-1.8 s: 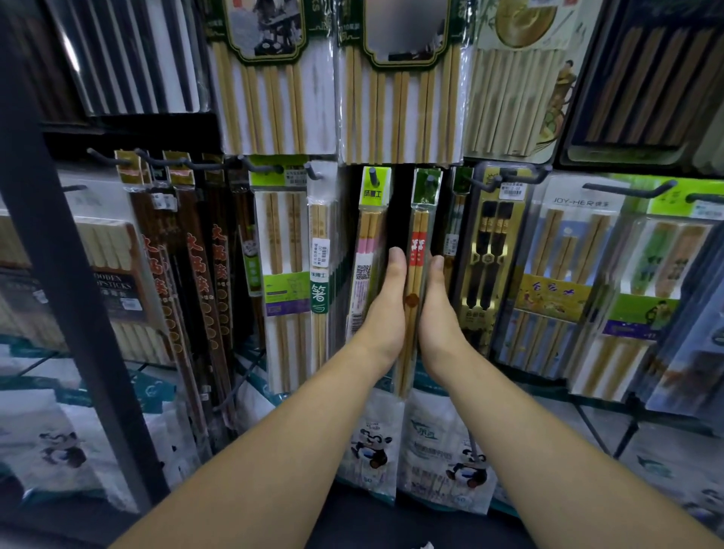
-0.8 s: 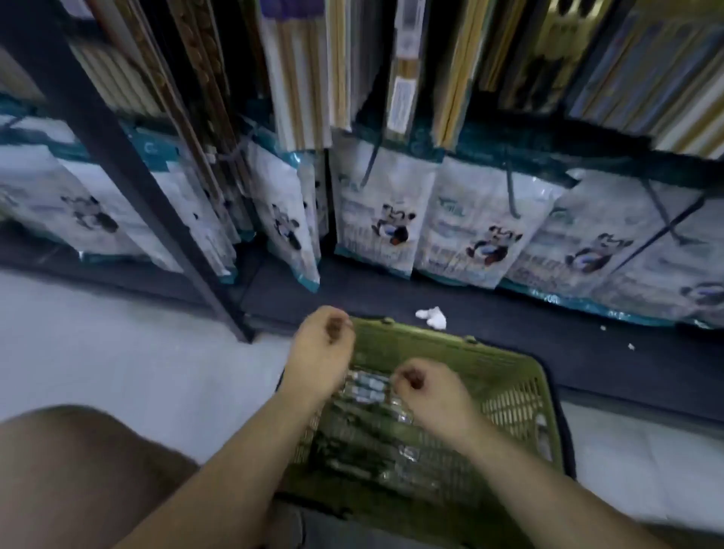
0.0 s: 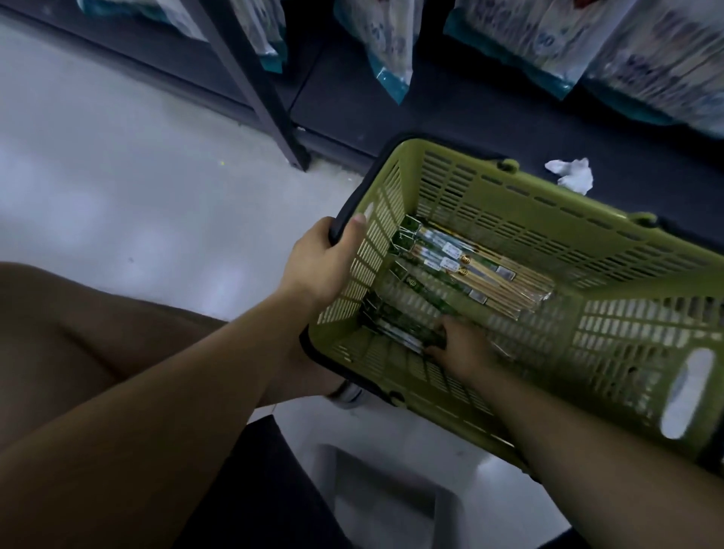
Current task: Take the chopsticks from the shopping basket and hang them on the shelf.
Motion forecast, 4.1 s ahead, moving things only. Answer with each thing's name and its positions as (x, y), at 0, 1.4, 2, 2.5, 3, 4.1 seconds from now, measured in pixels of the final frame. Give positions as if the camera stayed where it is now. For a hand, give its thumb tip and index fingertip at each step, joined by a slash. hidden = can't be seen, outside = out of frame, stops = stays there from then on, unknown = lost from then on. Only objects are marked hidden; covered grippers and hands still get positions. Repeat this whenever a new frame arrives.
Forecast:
pink chopstick pack with lime tag: hidden hidden hidden (423, 346) (466, 295) (371, 244)
blue-patterned chopstick pack: hidden hidden hidden hidden (443, 297) (357, 239)
left hand: (360, 214)/(348, 244) (377, 211)/(387, 217) (358, 199)/(355, 216) (356, 199)/(354, 214) (373, 221)/(369, 225) (388, 222)/(386, 218)
right hand: (422, 350)/(434, 330) (389, 283)/(391, 285) (424, 355)/(432, 360) (421, 356)/(433, 364) (445, 288)/(450, 305) (415, 249)/(419, 282)

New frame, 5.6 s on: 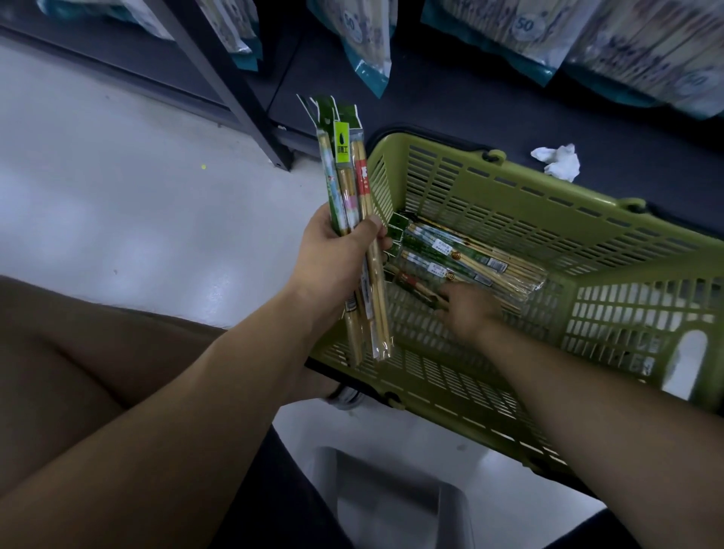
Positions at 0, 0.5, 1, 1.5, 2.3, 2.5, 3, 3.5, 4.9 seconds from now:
pink chopstick pack with lime tag: (358, 238) (428, 230) hidden hidden hidden hidden hidden hidden hidden
blue-patterned chopstick pack: (342, 235) (397, 218) hidden hidden hidden hidden hidden hidden hidden
left hand: (372, 218)/(368, 213) (484, 183)/(472, 172) unknown
right hand: (436, 310)/(437, 298) (470, 249)/(467, 253) unknown

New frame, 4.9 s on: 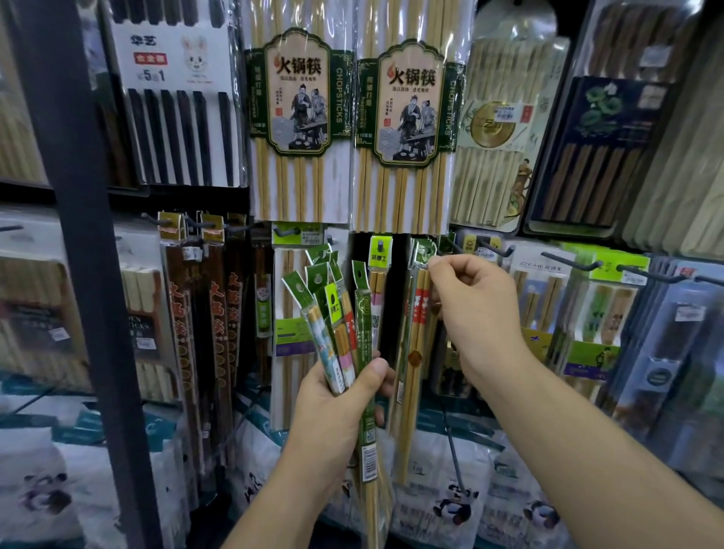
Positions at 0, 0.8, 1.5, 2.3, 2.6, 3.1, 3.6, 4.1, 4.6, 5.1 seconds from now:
red-label chopstick pack: (414, 362) (409, 357) (412, 347) hidden hidden hidden hidden hidden hidden hidden
green-backed chopstick pack: (368, 413) (369, 412) (373, 413) (399, 372) (404, 370) (417, 340) stops
red-label chopstick pack: hidden hidden hidden hidden hidden (390, 429) (423, 386) (453, 374) (453, 373) (450, 350)
pink chopstick pack with lime tag: (353, 396) (353, 400) (357, 401) (354, 402) (355, 404) (377, 417) (388, 417) (381, 428) (380, 428) (386, 430)
blue-patterned chopstick pack: (339, 394) (340, 395) (342, 395) (342, 394) (340, 396) (362, 403) (368, 400) (365, 402) (360, 402) (369, 404)
left hand: (383, 360)/(381, 356) (384, 364)/(381, 360) (389, 368)/(384, 368) (376, 361)/(376, 357) (378, 364)/(378, 364) (420, 389)/(408, 387) (411, 368)/(411, 382) (399, 372)/(393, 387) (393, 370)/(406, 385) (405, 374)/(408, 380)
right hand: (432, 257)/(423, 267) (428, 261)/(423, 269) (428, 269)/(429, 292) (435, 250)/(421, 278) (433, 256)/(434, 290) (410, 294)/(407, 314) (453, 277)/(441, 300) (477, 262)/(466, 293) (474, 271)/(467, 304) (458, 291)/(446, 303)

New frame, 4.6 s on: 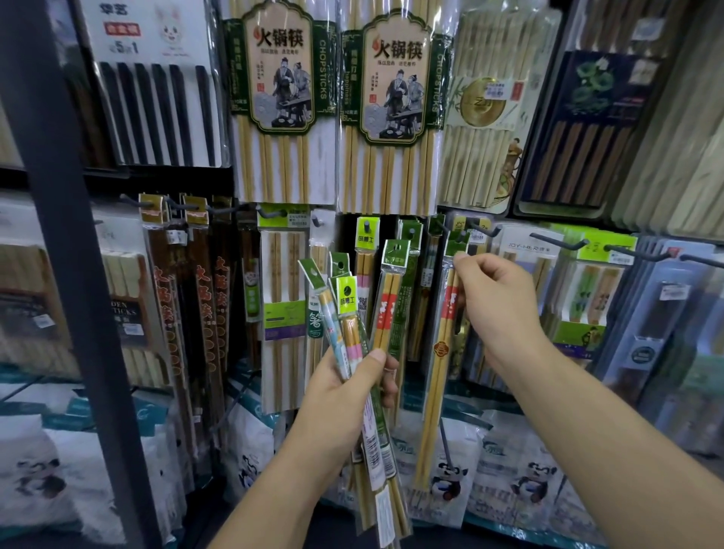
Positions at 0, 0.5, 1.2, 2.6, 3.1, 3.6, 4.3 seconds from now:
red-label chopstick pack: (440, 353) (436, 330) hidden hidden hidden hidden hidden
red-label chopstick pack: (379, 368) (389, 370) (439, 343) (432, 352) (432, 352) hidden hidden
green-backed chopstick pack: hidden hidden hidden (399, 404) (450, 356) (449, 355) (443, 348)
green-backed chopstick pack: hidden hidden hidden hidden (365, 373) (374, 375) (387, 373)
left hand: (380, 350)/(393, 366) (392, 354)/(394, 360) (376, 350)/(370, 367) (384, 349)/(390, 348) (373, 344)/(382, 339) (379, 348)/(392, 342) (383, 351)/(387, 343)
right hand: (461, 251)/(454, 284) (445, 271)/(433, 283) (461, 243)/(447, 264) (408, 294)/(404, 312) (468, 240)/(460, 266) (468, 236)/(468, 270) (410, 286)/(414, 300)

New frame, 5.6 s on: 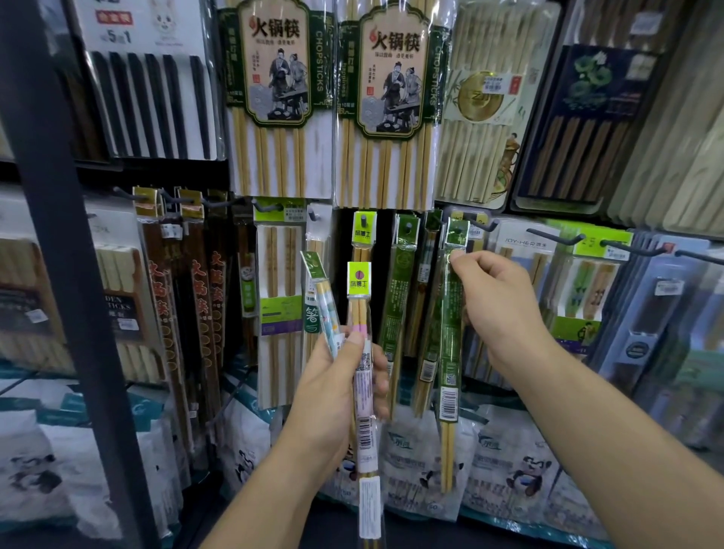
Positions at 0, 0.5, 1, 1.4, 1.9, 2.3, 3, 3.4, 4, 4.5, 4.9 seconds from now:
green-backed chopstick pack: (450, 353) (413, 344) (413, 344) (413, 344) (413, 344) (413, 344) hidden hidden hidden hidden hidden
pink chopstick pack with lime tag: (364, 402) (364, 400) (366, 350) (348, 341) (341, 326) (356, 304) stops
blue-patterned chopstick pack: (340, 368) (337, 369) (310, 376) (289, 374) (286, 369) (345, 365) (447, 343) (448, 342) (442, 320) (436, 311) (435, 306)
left hand: (363, 334)/(376, 338) (373, 332)/(374, 334) (317, 320)/(347, 342) (298, 315)/(316, 342) (286, 327)/(300, 341) (351, 335)/(357, 341) (448, 313)/(454, 299) (449, 322)/(449, 306) (450, 299)/(422, 284) (439, 267)/(437, 271) (436, 273)/(416, 276)
right hand: (459, 249)/(456, 281) (436, 269)/(443, 292) (371, 236)/(370, 256) (358, 233)/(353, 262) (357, 241)/(353, 276) (387, 261)/(375, 290) (463, 237)/(454, 250) (461, 237)/(454, 254) (456, 301)/(456, 290) (430, 316)/(436, 275) (429, 328)/(436, 281)

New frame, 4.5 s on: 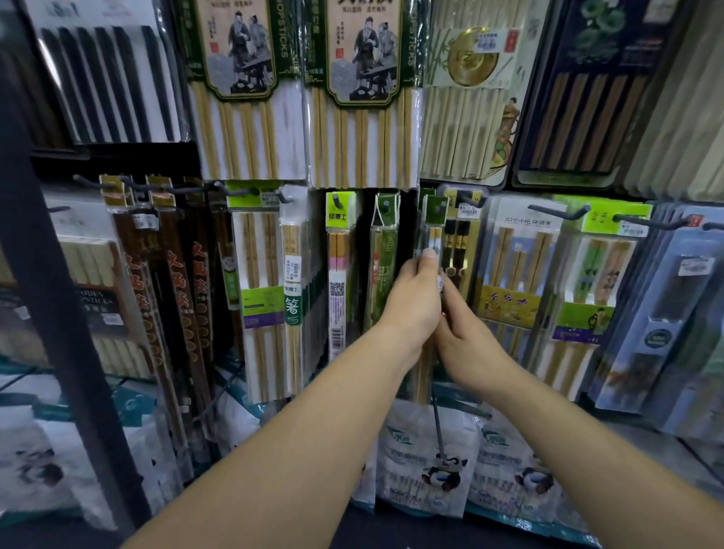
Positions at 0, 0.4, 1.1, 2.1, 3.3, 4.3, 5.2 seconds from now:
blue-patterned chopstick pack: (429, 300) (429, 294) hidden hidden (414, 295) stops
blue-patterned chopstick pack: hidden hidden hidden hidden (380, 503) (429, 344) (428, 334)
bunch of blue-patterned chopstick packs: hidden hidden outside outside (361, 518) (370, 398) (360, 394)
left hand: (429, 251)/(430, 256) (427, 258)/(409, 262) outside outside (399, 474)/(399, 477) (381, 344)/(395, 381) (374, 338)/(382, 376)
right hand: (421, 305)/(428, 260) (422, 318)/(429, 267) outside outside (395, 412)/(402, 424) (449, 215)/(441, 247) (445, 218)/(446, 257)

